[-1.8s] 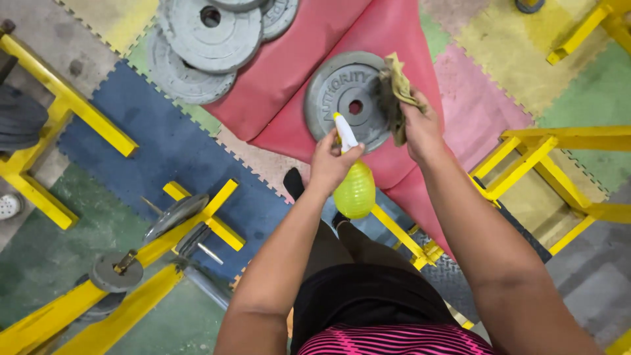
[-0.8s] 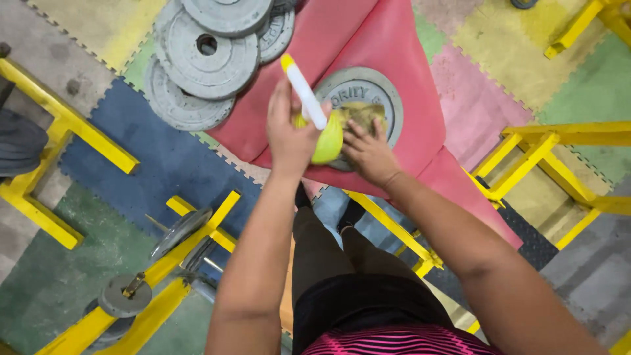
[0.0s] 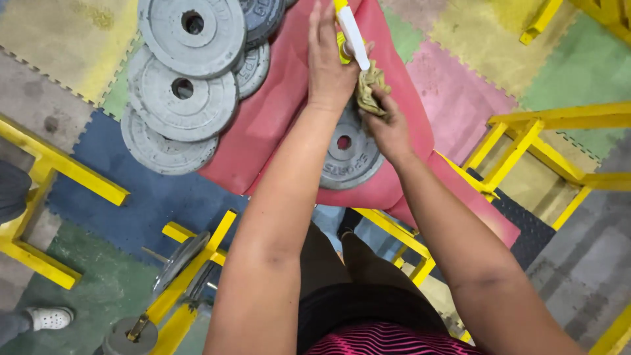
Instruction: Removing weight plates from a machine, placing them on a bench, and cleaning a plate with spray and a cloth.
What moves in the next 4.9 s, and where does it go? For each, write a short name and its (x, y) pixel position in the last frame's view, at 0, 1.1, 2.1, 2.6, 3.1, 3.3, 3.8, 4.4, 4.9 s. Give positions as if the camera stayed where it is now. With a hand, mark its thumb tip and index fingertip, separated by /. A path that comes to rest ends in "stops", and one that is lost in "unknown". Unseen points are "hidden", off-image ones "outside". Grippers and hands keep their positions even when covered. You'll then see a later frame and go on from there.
dirty olive-yellow cloth: (371, 91) (349, 157) (302, 127) (317, 160) (325, 136) (316, 135) (348, 154) (351, 116) (328, 171)
left hand: (371, 46)/(331, 1) (328, 193)/(286, 144) (326, 194)/(286, 146) (323, 191)/(285, 144) (327, 194)/(286, 144) (326, 191)/(285, 142) (326, 194)/(285, 145) (326, 195)/(284, 146) (313, 176)/(284, 139)
right hand: (363, 113)/(370, 89) (358, 182)/(344, 170) (324, 144)/(309, 135) (327, 180)/(314, 164) (337, 166)/(324, 138) (323, 162)/(320, 134) (352, 183)/(349, 157) (367, 140)/(352, 118) (340, 194)/(326, 170)

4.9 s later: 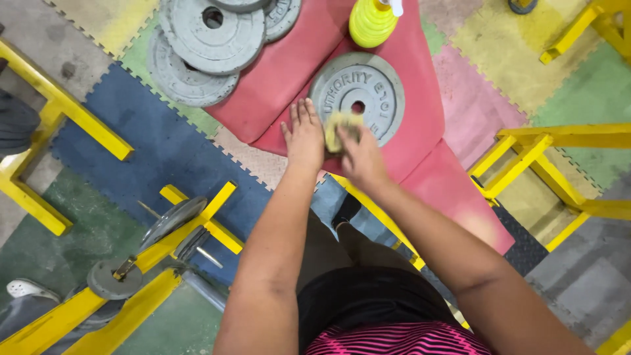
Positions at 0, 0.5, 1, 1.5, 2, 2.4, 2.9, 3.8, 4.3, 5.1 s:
dirty olive-yellow cloth: (341, 129) (341, 118) (357, 97) (379, 78) (338, 127) (330, 94) (402, 86) (360, 101) (364, 121) (309, 98)
left hand: (324, 140)/(303, 94) (334, 154)/(304, 98) (335, 156)/(304, 99) (336, 157)/(303, 99) (327, 147)/(305, 98) (327, 153)/(303, 96) (328, 154)/(304, 97) (317, 117)/(314, 84) (318, 113)/(316, 84) (299, 120)/(278, 92)
right hand: (349, 155)/(339, 128) (347, 150)/(337, 124) (371, 125)/(357, 100) (393, 103)/(377, 80) (351, 151)/(337, 121) (338, 131)/(325, 104) (405, 116)/(402, 87) (367, 128)/(355, 112) (368, 103)/(361, 108) (317, 133)/(310, 113)

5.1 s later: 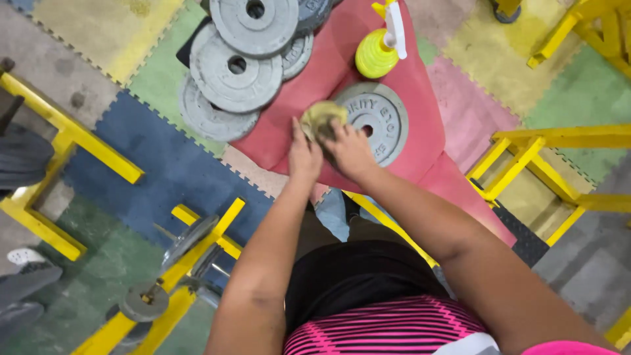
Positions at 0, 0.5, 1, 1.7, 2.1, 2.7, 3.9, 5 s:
dirty olive-yellow cloth: (323, 120) (425, 114) (406, 97) (419, 111) (406, 107) (443, 95) (406, 75) (396, 88)
gray Sports Authority weight plate: (366, 128) (367, 128) (367, 128) (401, 129) (401, 109) (413, 114) (382, 116) (371, 122)
left hand: (314, 140)/(293, 116) (329, 125)/(315, 116) (346, 121)/(318, 117) (394, 137)/(384, 127) (386, 124)/(387, 112) (391, 122)/(389, 109) (363, 134)/(354, 122) (357, 139)/(352, 126)
right hand: (333, 152)/(324, 134) (432, 127)/(431, 110) (401, 122)/(406, 96) (416, 119)/(417, 94) (407, 109)/(406, 82) (438, 132)/(455, 86) (418, 106)/(413, 77) (410, 112)/(406, 89)

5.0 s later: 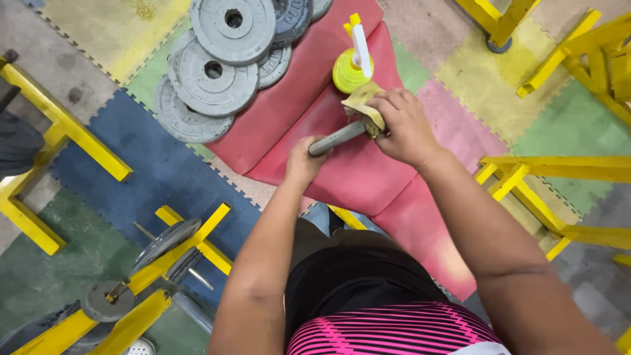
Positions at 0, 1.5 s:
dirty olive-yellow cloth: (366, 106) (294, 95)
gray Sports Authority weight plate: (342, 136) (363, 119)
left hand: (330, 152)/(326, 139) (344, 137)/(338, 122)
right hand: (374, 128)/(368, 105) (412, 100)/(396, 96)

